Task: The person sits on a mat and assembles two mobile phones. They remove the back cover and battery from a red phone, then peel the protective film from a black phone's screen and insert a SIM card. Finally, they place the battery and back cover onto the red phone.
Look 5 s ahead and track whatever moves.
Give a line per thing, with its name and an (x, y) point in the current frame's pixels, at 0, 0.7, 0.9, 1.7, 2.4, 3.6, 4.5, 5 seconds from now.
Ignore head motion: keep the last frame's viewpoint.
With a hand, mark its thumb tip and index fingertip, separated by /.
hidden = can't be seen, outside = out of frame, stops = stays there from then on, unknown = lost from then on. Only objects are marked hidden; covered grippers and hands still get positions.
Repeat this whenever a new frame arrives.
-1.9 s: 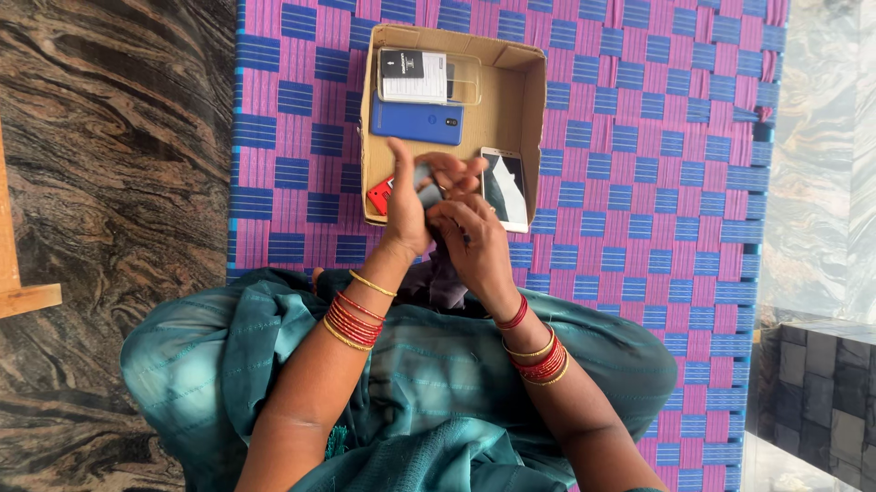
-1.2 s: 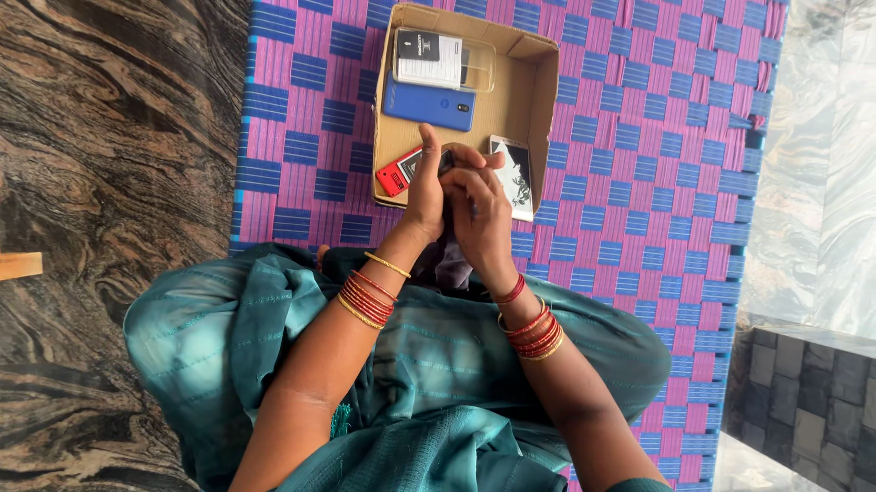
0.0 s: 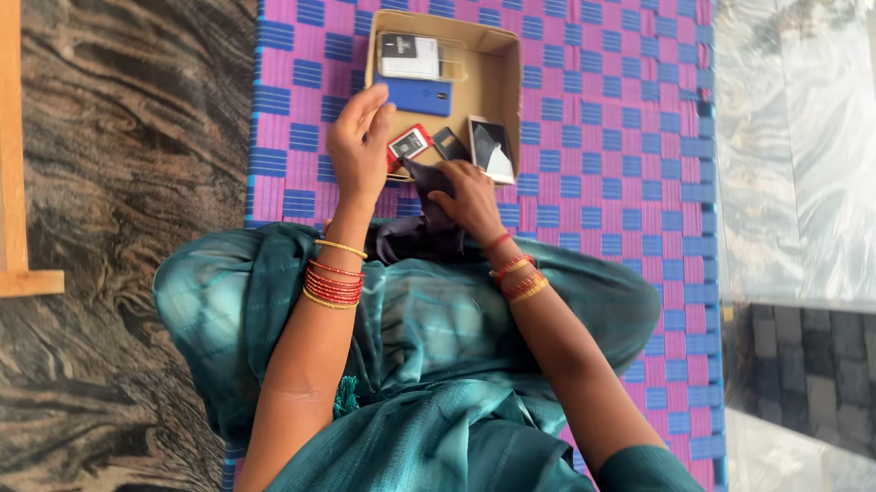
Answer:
black phone back cover: (450, 146) (450, 146) (450, 146) (425, 123) (446, 185) (473, 197) (471, 188) (468, 191)
dark purple cloth: (424, 221) (412, 251) (406, 255) (416, 251) (446, 239) (452, 245) stops
left hand: (390, 106)/(382, 87) (408, 162)/(418, 128) (417, 171)/(429, 135) (410, 124)/(406, 107) (424, 185)/(422, 171) (454, 201)/(459, 178) stops
right hand: (432, 193)/(437, 169) (433, 241)/(428, 224) (435, 243)/(428, 227) (428, 231)/(431, 222) (476, 199)/(470, 185) (462, 195)/(467, 187) (472, 185)/(481, 173) (464, 190)/(474, 182)

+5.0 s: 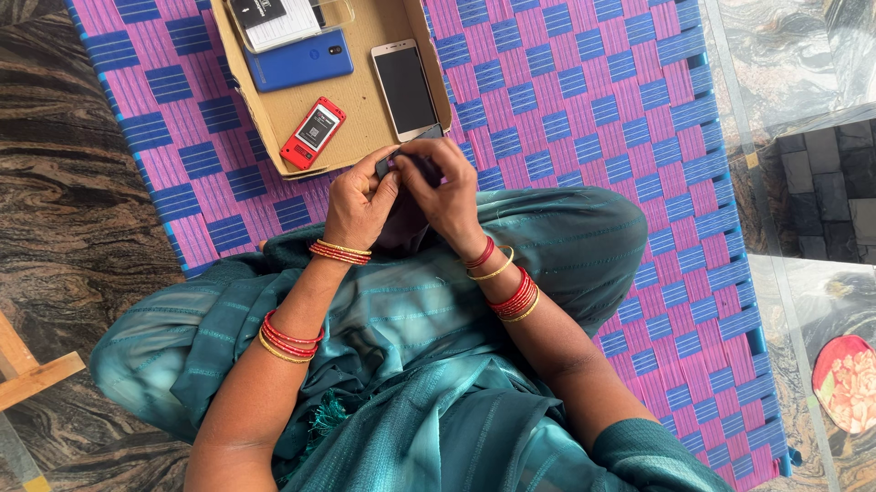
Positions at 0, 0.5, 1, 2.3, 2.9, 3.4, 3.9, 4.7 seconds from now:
black phone back cover: (400, 164) (408, 156) (408, 154) (407, 155) (381, 146) (372, 126) (365, 120) (360, 106)
dark purple cloth: (405, 219) (412, 208) (415, 205) (415, 202) (394, 204) (396, 191) (393, 178) (382, 202)
left hand: (399, 173)/(398, 145) (397, 170)/(398, 142) (395, 171)/(397, 143) (388, 170)/(393, 145) (376, 169)/(383, 146) (366, 151)/(367, 127) (358, 144)/(357, 130) (359, 159)/(355, 118)
right hand: (400, 161)/(408, 149) (428, 135)/(436, 127) (430, 130)/(439, 125) (432, 131)/(436, 124) (395, 102)/(396, 97) (392, 99)/(391, 101) (423, 76)/(425, 72) (361, 148)/(358, 136)

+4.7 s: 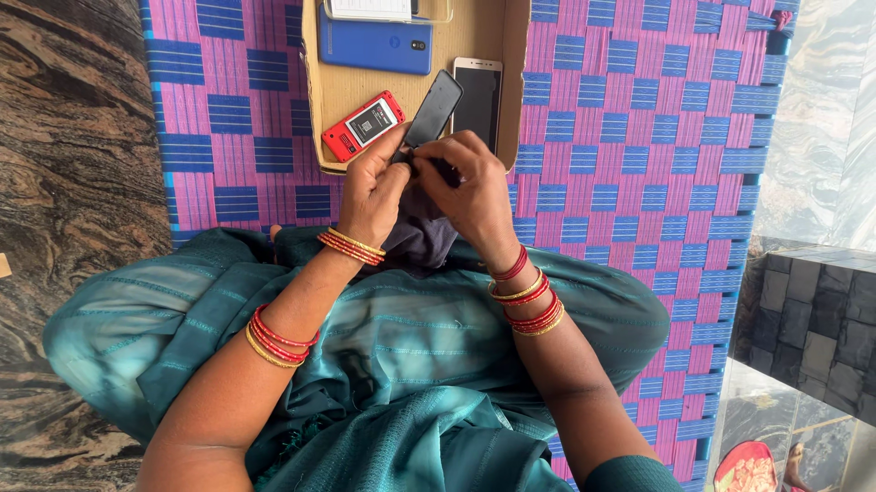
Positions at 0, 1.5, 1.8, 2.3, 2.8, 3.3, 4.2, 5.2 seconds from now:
black phone back cover: (431, 113) (453, 119) (450, 132) (444, 150) (424, 159) (419, 154) (420, 150) (443, 135)
right hand: (418, 164)/(420, 150) (413, 163)/(421, 151) (419, 165)/(427, 152) (428, 178)/(431, 172) (427, 155)/(425, 141) (420, 151)/(424, 135) (423, 146)/(429, 134) (415, 158)/(413, 126)

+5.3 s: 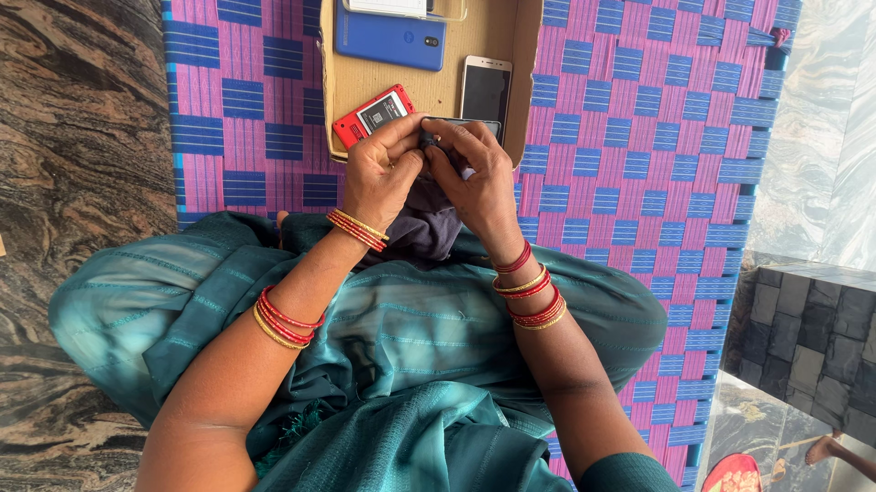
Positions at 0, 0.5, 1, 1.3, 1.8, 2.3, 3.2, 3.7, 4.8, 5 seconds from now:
black phone back cover: (456, 131) (464, 132) (437, 138) (428, 140) (447, 136) (441, 138) (436, 115) (452, 137) (421, 103) (402, 106)
dark purple cloth: (427, 221) (426, 223) (425, 220) (431, 220) (437, 213) (438, 217) (435, 210) (442, 211) (427, 223) (423, 232)
left hand: (419, 152)/(425, 114) (417, 149)/(427, 115) (413, 150)/(422, 114) (433, 150)/(435, 128) (431, 143)/(432, 122) (431, 142)/(432, 121) (411, 127)/(410, 109) (435, 150)/(433, 140) (409, 127)/(410, 114) (420, 143)/(394, 90)
right hand: (429, 152)/(427, 120) (431, 153)/(429, 126) (443, 143)/(442, 125) (436, 144)/(437, 126) (469, 120)/(472, 107) (461, 127)/(462, 112) (482, 115)/(481, 111) (491, 113)/(488, 113) (424, 155)/(431, 156) (422, 167)/(436, 166)

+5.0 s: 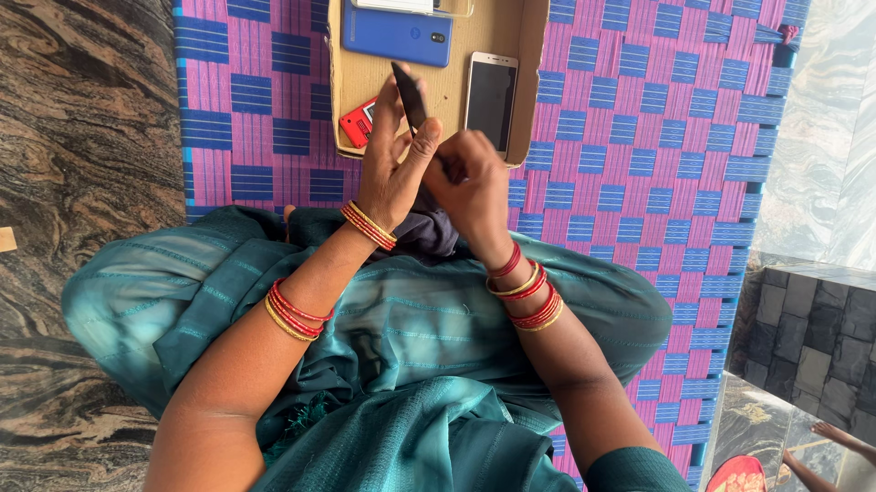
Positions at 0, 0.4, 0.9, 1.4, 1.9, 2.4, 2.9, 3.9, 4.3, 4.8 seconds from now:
black phone back cover: (409, 98) (375, 109) (392, 119) (415, 121) (401, 122) (400, 121) (433, 131) (319, 35) (314, 49) (386, 103)
dark purple cloth: (428, 225) (421, 217) (414, 229) (421, 231) (425, 227) (425, 229) (438, 224) (418, 200) (421, 206) (412, 231)
red keypad phone: (360, 123) (360, 123) (360, 123) (360, 123) (360, 123) (360, 123) (360, 123) (360, 123) (330, 109) (347, 154)
phone battery with black label: (388, 105) (388, 105) (388, 105) (388, 105) (388, 105) (388, 105) (388, 105) (388, 105) (400, 114) (430, 150)
left hand: (427, 135)/(402, 83) (341, 85)/(402, 66) (342, 90)/(427, 83) (373, 102)/(451, 99) (362, 102)/(432, 103) (362, 102)/(428, 101) (408, 124)/(454, 119) (324, 38)/(353, 53) (342, 48)/(343, 61) (407, 116)/(416, 119)
right hand: (428, 161)/(442, 160) (432, 157)/(446, 148) (411, 172)/(411, 152) (415, 163)/(426, 148) (426, 156)/(433, 155) (416, 169)/(420, 157) (430, 154)/(436, 141) (414, 114)/(417, 67) (407, 130)/(410, 99) (450, 153)/(440, 160)

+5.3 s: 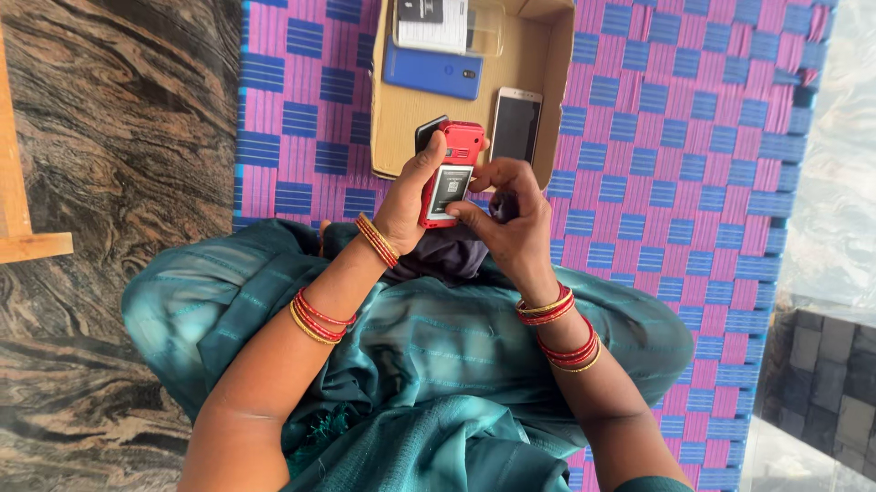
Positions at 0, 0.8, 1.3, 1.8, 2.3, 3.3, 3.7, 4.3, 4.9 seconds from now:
black phone back cover: (428, 134) (439, 146) (380, 114) (409, 120) (438, 135) (421, 128) (418, 128) (417, 122) (418, 118)
dark purple cloth: (452, 249) (454, 240) (439, 239) (436, 238) (444, 245) (445, 236) (449, 231) stops
red keypad phone: (453, 174) (456, 151) (418, 146) (421, 155) (438, 173) (431, 164) (434, 168) (439, 152) (442, 143)
phone battery with black label: (449, 191) (453, 184) (423, 166) (426, 178) (440, 194) (443, 190) (481, 154) (497, 131) (482, 140)
left hand: (429, 135)/(478, 141) (440, 143)/(484, 148) (380, 104)/(435, 125) (412, 114)/(448, 146) (442, 133)/(463, 164) (426, 123)/(459, 158) (427, 121)/(460, 156) (445, 143)/(430, 129) (435, 135)/(423, 126)
right hand: (449, 206)/(479, 174) (448, 207)/(479, 179) (446, 202)/(454, 160) (432, 225)/(436, 158) (430, 220)/(452, 173) (447, 196)/(453, 175) (492, 156)/(493, 155) (512, 140)/(512, 139) (494, 159)/(502, 149)

